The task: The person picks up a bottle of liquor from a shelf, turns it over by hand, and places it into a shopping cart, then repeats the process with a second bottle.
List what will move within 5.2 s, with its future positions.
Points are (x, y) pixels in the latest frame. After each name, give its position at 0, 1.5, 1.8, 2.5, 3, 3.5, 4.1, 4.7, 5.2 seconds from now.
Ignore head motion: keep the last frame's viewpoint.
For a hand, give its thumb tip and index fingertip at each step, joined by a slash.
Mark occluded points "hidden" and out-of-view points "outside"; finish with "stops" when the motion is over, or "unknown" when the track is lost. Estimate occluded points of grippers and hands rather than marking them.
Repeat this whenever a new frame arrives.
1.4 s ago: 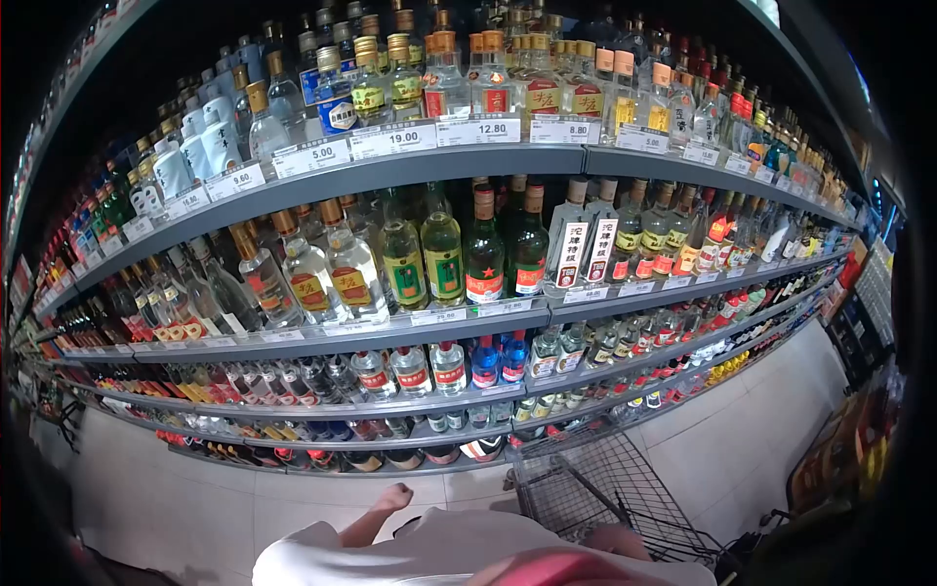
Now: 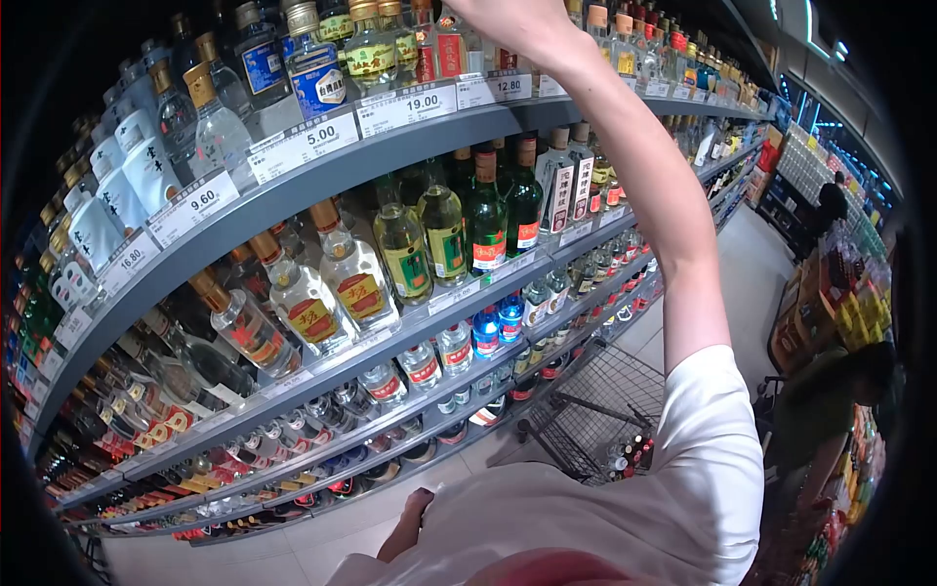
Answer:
small clear liquor bottle with red label and gold cap: (454, 44) (467, 384) (469, 405) (446, 424) (455, 429) (436, 441) (427, 449) (418, 443) (390, 429)
left hand: (435, 494)/(431, 492) (369, 434)/(413, 402) (369, 455)/(407, 413) (374, 474)/(397, 424) (376, 465)/(416, 426) (398, 472)/(391, 416) (396, 471)/(387, 417) (389, 470)/(388, 414) (387, 465)/(366, 411)
right hand: outside (385, 339)/(375, 328) (416, 392)/(397, 359) (408, 469)/(395, 400) (406, 472)/(411, 382) (410, 447)/(390, 385) (408, 442)/(380, 389) (412, 441)/(388, 387) (396, 452)/(395, 424)

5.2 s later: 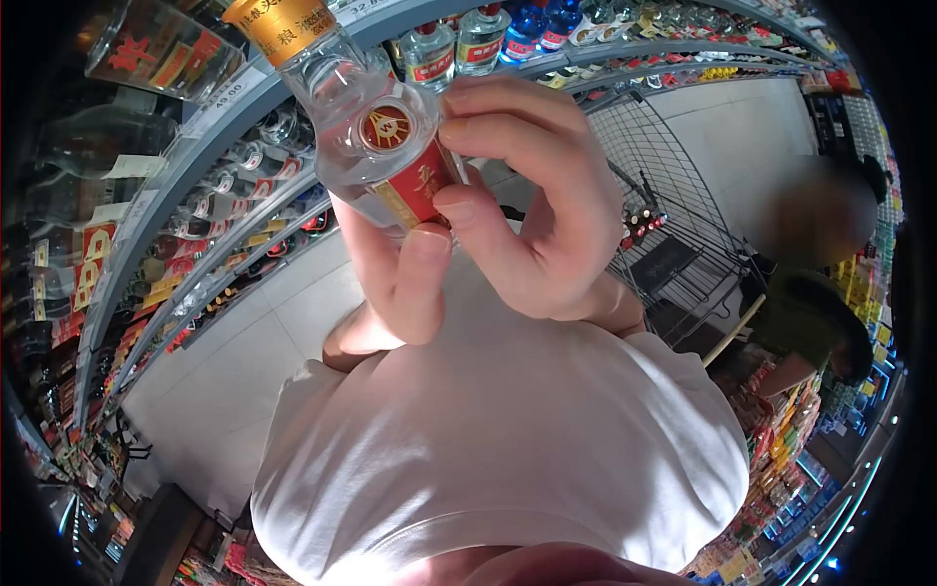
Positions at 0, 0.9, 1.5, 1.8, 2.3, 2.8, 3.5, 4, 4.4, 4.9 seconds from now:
small clear liquor bottle with red label and gold cap: (378, 146) (358, 156) (360, 227) (379, 228) (391, 224) (410, 242) (427, 215) (429, 215) (434, 215) (428, 199)
left hand: (430, 233)/(368, 109) (452, 247)/(353, 114) (461, 254)/(313, 146) (475, 270)/(334, 122) (477, 252)/(328, 126) (482, 245)/(380, 109) (515, 245)/(382, 115) (522, 233)/(402, 110) (519, 237)/(416, 123) (508, 224)/(387, 115)
right hand: (446, 198)/(462, 131) (466, 192)/(458, 142) (456, 247)/(465, 202) (476, 251)/(482, 210) (489, 237)/(497, 209) (502, 250)/(516, 226) (522, 235)/(534, 213) (523, 222)/(537, 205) (531, 219)/(543, 199) (524, 206)/(530, 193)

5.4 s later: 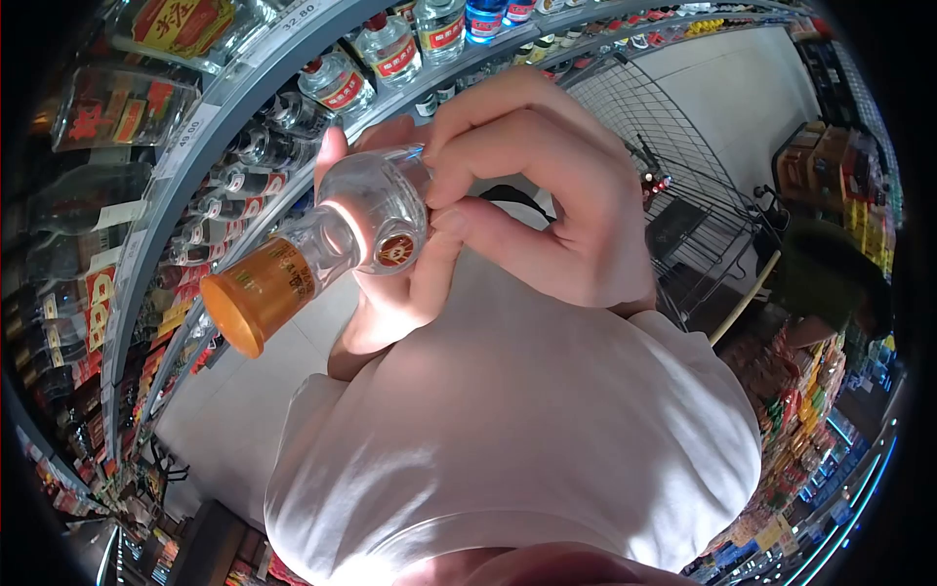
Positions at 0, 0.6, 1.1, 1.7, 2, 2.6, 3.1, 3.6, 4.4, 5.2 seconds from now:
small clear liquor bottle with red label and gold cap: (366, 217) (377, 219) (389, 218) (390, 215) (386, 216) (319, 187) (358, 185) (377, 167) (388, 156) (401, 151)
left hand: (459, 221)/(320, 138) (468, 228)/(342, 131) (477, 236)/(353, 130) (478, 235)/(352, 127) (478, 228)/(337, 133) (381, 246)/(296, 140) (315, 261)/(361, 127) (440, 234)/(290, 153) (388, 242)/(305, 141) (324, 261)/(312, 136)
right hand: (461, 207)/(453, 187) (470, 218)/(471, 194) (481, 220)/(486, 199) (486, 215)/(488, 197) (478, 220)/(477, 198) (512, 181)/(505, 164) (503, 164)/(504, 145) (431, 184)/(404, 78) (439, 168)/(404, 68) (453, 143)/(408, 66)

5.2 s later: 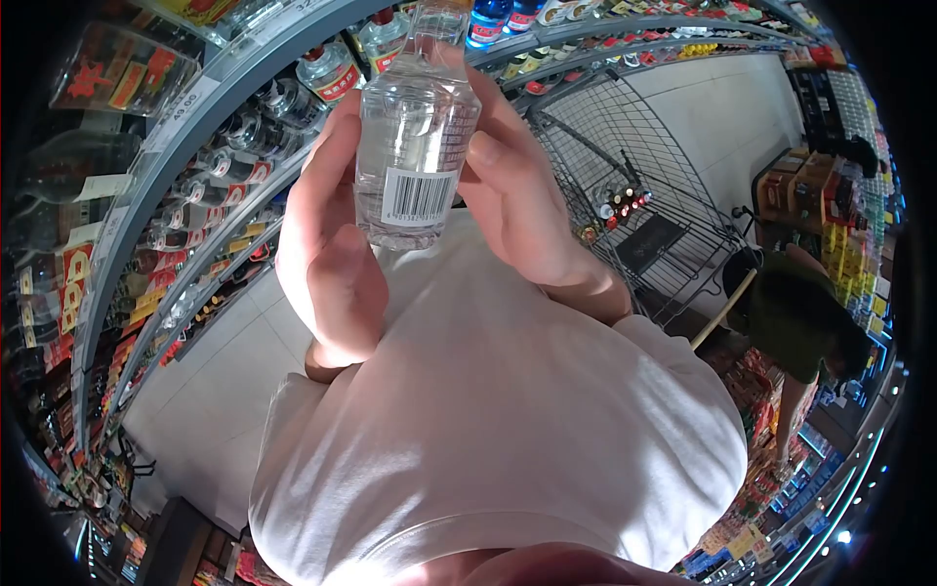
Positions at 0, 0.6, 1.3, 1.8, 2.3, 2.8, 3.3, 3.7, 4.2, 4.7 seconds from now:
small clear liquor bottle with red label and gold cap: (414, 139) (413, 188) (498, 242) (619, 252) (681, 281) (694, 302) (683, 319) (675, 308) (680, 301) (683, 284)
left hand: (326, 244)/(323, 115) (478, 305)/(313, 131) (525, 281)/(407, 198) (606, 306)/(535, 220) (662, 353)/(650, 274) (674, 368)/(668, 289) (665, 382)/(645, 304) (652, 371)/(614, 279) (662, 369)/(619, 271) (669, 355)/(631, 256)
right hand: (467, 136)/(427, 57) (462, 216)/(376, 106) (591, 295)/(439, 150) (676, 274)/(634, 174) (709, 321)/(684, 212) (702, 333)/(705, 251) (702, 346)/(688, 270) (702, 336)/(692, 263) (702, 336)/(693, 246) (700, 325)/(692, 233)

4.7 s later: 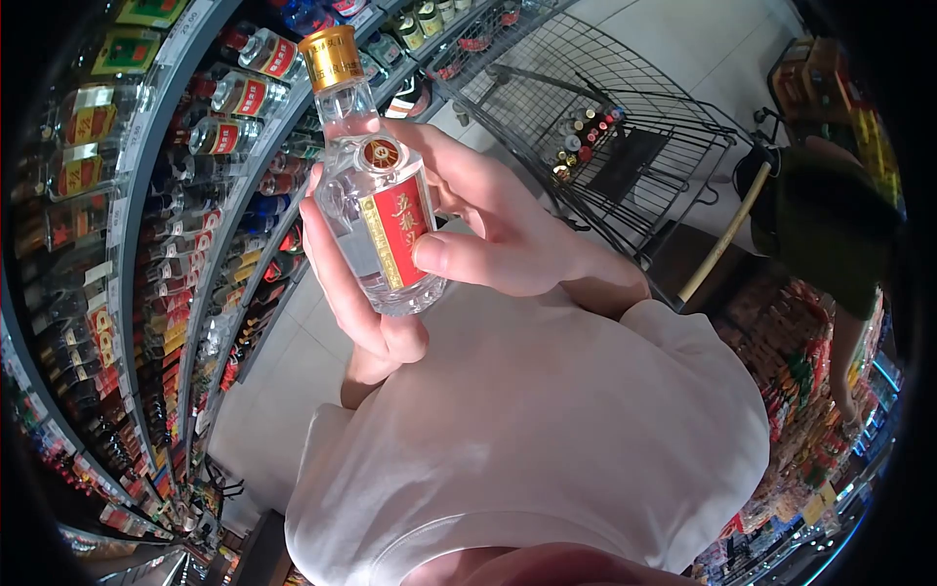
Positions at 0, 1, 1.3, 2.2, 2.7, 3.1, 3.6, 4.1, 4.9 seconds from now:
small clear liquor bottle with red label and gold cap: (376, 202) (411, 192) (418, 191) (416, 164) (412, 152) (400, 153) (393, 158) (392, 164) (387, 113)
left hand: (396, 307)/(299, 203) (459, 294)/(331, 189) (476, 284)/(345, 183) (461, 252)/(334, 174) (456, 236)/(327, 161) (430, 262)/(297, 172) (417, 265)/(305, 174) (430, 275)/(323, 169) (391, 175)/(311, 112)
right hand: (420, 252)/(354, 132) (440, 259)/(392, 111) (467, 292)/(400, 104) (449, 230)/(402, 80) (455, 221)/(397, 74) (434, 218)/(388, 75) (421, 214)/(385, 77) (425, 232)/(386, 83) (399, 116)/(354, 78)

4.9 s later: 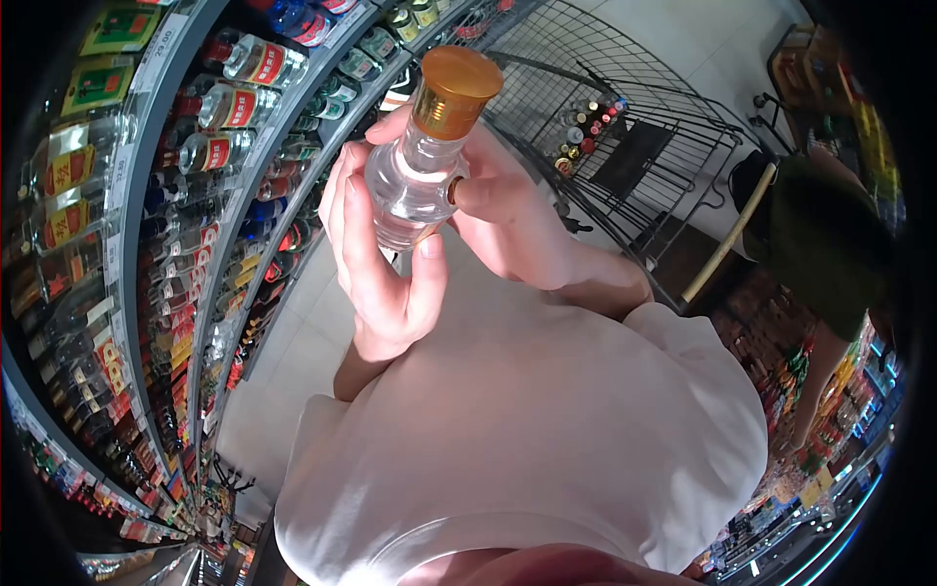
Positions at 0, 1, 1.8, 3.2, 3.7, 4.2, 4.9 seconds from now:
small clear liquor bottle with red label and gold cap: (420, 173) (369, 97) (614, 101) hidden hidden hidden hidden
wire shopping cart: (606, 135) (606, 135) (606, 135) (606, 135) (606, 135) (598, 125) (581, 126)
left hand: (423, 232)/(331, 174) (365, 129)/(379, 77) (363, 173)/(353, 165) (395, 184)/(383, 182) (391, 170)/(388, 168) (438, 87)/(445, 64) (439, 112)/(446, 94)
right hand: (444, 192)/(376, 126) (401, 66)/(407, 63) (626, 93)/(634, 102) (592, 101)/(597, 96) (598, 116)/(612, 115) (576, 190)/(591, 191) (691, 245)/(714, 251)

